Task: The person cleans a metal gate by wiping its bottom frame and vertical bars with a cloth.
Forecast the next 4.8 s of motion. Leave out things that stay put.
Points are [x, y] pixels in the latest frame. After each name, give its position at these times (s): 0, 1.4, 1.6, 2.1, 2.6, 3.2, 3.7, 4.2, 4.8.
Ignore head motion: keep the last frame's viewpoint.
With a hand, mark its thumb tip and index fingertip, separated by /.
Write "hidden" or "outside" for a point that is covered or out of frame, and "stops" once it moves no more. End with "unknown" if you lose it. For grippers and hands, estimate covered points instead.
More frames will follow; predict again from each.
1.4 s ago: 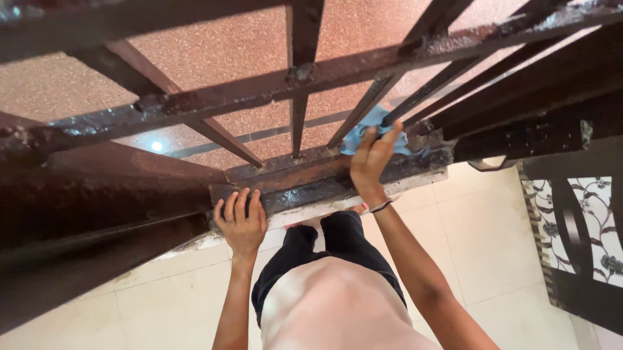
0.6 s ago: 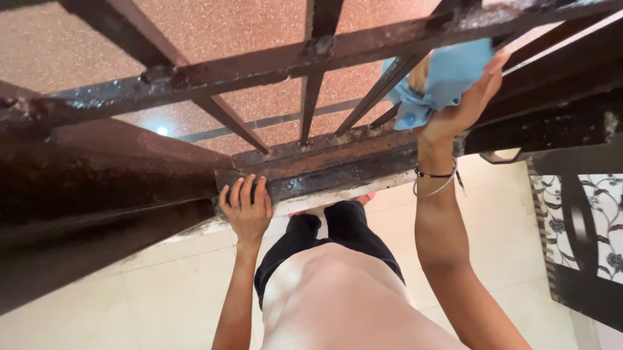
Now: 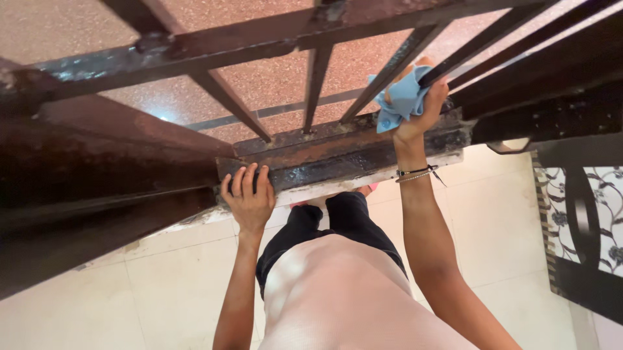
light blue cloth: [401, 98] [420, 46] [393, 79] [358, 137] [333, 117] [328, 114] [307, 165] [276, 135] [269, 114]
left hand: [263, 178]/[263, 167] [267, 182]/[267, 170] [268, 183]/[268, 171] [270, 181]/[270, 169] [270, 184]/[270, 171] [272, 188]/[271, 175] stops
right hand: [442, 82]/[414, 85] [432, 53]/outside [404, 75]/[436, 40] [350, 136]/[359, 120] [310, 105]/[319, 84] [311, 118]/[320, 95] [306, 168]/[323, 148] [252, 122]/[271, 88] [260, 115]/[276, 81]

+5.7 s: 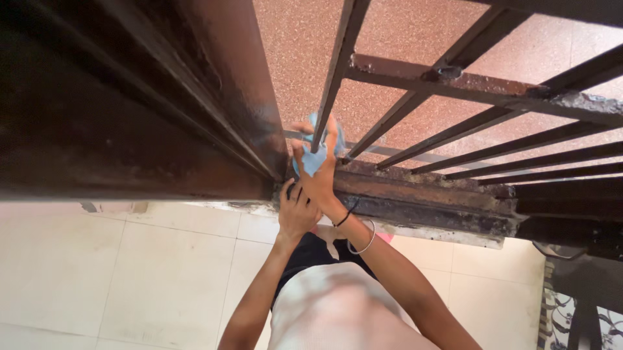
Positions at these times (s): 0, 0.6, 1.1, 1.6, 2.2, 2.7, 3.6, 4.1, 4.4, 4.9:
light blue cloth: [317, 152] [338, 86] [312, 147] [324, 174] [328, 193] [318, 173] [407, 182] [466, 206] [481, 197] [474, 197]
left hand: [322, 201]/[317, 188] [318, 194]/[317, 186] [315, 194]/[312, 186] [313, 196]/[310, 188] [310, 193]/[310, 184] [306, 195]/[305, 184] [308, 153]/[301, 134] [302, 152]/[300, 132] stops
right hand: [296, 143]/[328, 114] [300, 70]/[306, 41] [299, 141]/[304, 127] [333, 191]/[329, 166] [331, 206]/[339, 180] [314, 197]/[311, 177] [394, 187]/[408, 171] [456, 217]/[475, 204] [481, 207]/[492, 194] [474, 203]/[496, 191]

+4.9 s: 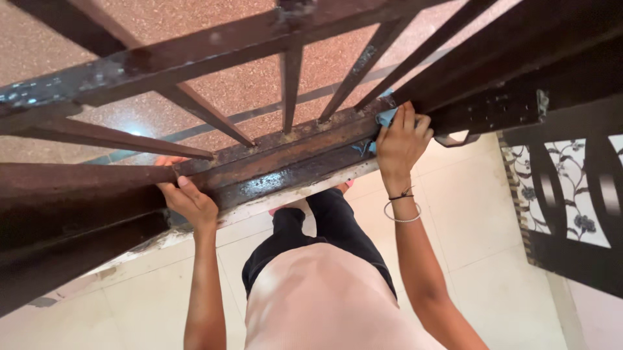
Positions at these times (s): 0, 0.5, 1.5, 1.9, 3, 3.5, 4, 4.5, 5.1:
light blue cloth: [386, 122] [401, 131] [226, 211] [216, 186] [336, 164] [309, 168] [229, 187] [360, 127] [395, 115]
left hand: [181, 178]/[169, 158] [178, 179]/[166, 159] [148, 190]/[142, 158] [152, 191]/[151, 158] [149, 187]/[158, 157] [147, 187]/[156, 156] [145, 186]/[155, 155] [146, 180]/[155, 152] [145, 187]/[152, 155]
right hand: [389, 127]/[401, 106] [410, 147]/[420, 123] [240, 220]/[223, 216] [203, 215]/[190, 199] [322, 184]/[313, 171] [302, 182]/[302, 170] [242, 182]/[231, 169] [366, 134]/[367, 115] [401, 120]/[408, 103]

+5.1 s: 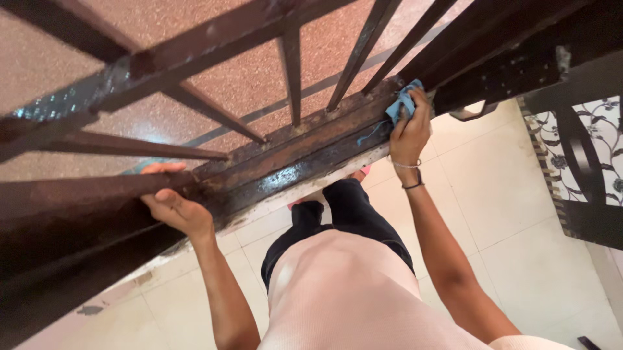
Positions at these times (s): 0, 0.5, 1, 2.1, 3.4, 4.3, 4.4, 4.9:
light blue cloth: [403, 103] [393, 103] [353, 127] [278, 177] [396, 115] [383, 118] [384, 109] [370, 130]
left hand: [159, 199]/[164, 167] [155, 194]/[158, 167] [153, 193]/[162, 169] [155, 194]/[159, 165] [181, 187]/[190, 166] [197, 185]/[193, 169] stops
right hand: [410, 108]/[416, 89] [402, 116]/[410, 87] [361, 143]/[351, 128] [291, 198]/[271, 186] [407, 136]/[393, 115] [390, 136]/[379, 102] [387, 128]/[380, 95] [374, 151]/[360, 121]

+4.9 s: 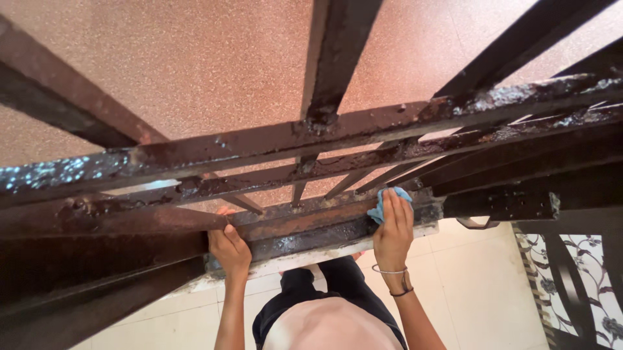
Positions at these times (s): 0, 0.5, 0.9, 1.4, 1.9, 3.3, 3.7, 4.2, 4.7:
light blue cloth: [388, 203] [371, 199] [373, 204] [373, 203] [335, 204] [272, 225] [244, 227] [229, 224] [229, 229]
left hand: [228, 224]/[226, 209] [229, 224]/[226, 209] [228, 226]/[225, 210] [227, 225]/[225, 209] [227, 227]/[224, 211] [221, 233]/[223, 211] [216, 238]/[221, 213] [219, 247]/[219, 215] [228, 234]/[214, 217]
right hand: [388, 222]/[382, 194] [376, 208]/[372, 187] [377, 215]/[373, 193] [374, 216]/[366, 194] [344, 204]/[340, 184] [277, 231]/[265, 214] [244, 251]/[231, 237] [230, 235]/[221, 218] [245, 240]/[231, 214]

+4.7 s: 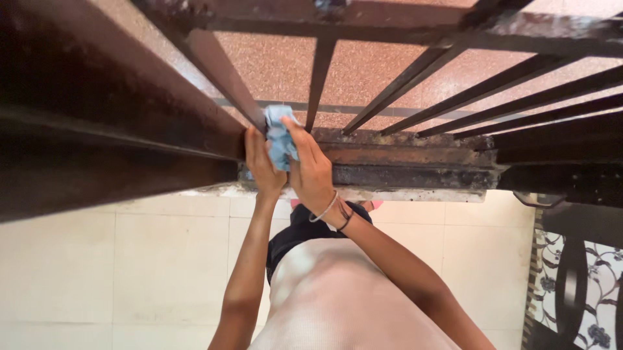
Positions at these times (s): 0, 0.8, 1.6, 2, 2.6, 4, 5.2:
light blue cloth: [280, 137] [232, 91] [318, 150] [296, 112] [298, 136] [343, 127] [452, 73]
left hand: [272, 147]/[262, 126] [304, 179]/[280, 161] [289, 178]/[278, 170] [289, 178]/[279, 170] [289, 175]/[281, 166] [287, 173]/[282, 162] [282, 169]/[277, 156]
right hand: [291, 154]/[288, 122] [232, 102]/[252, 118] [320, 162]/[339, 153] [302, 114]/[315, 85] [300, 130]/[302, 123] [360, 124]/[360, 114] [459, 85]/[456, 72]

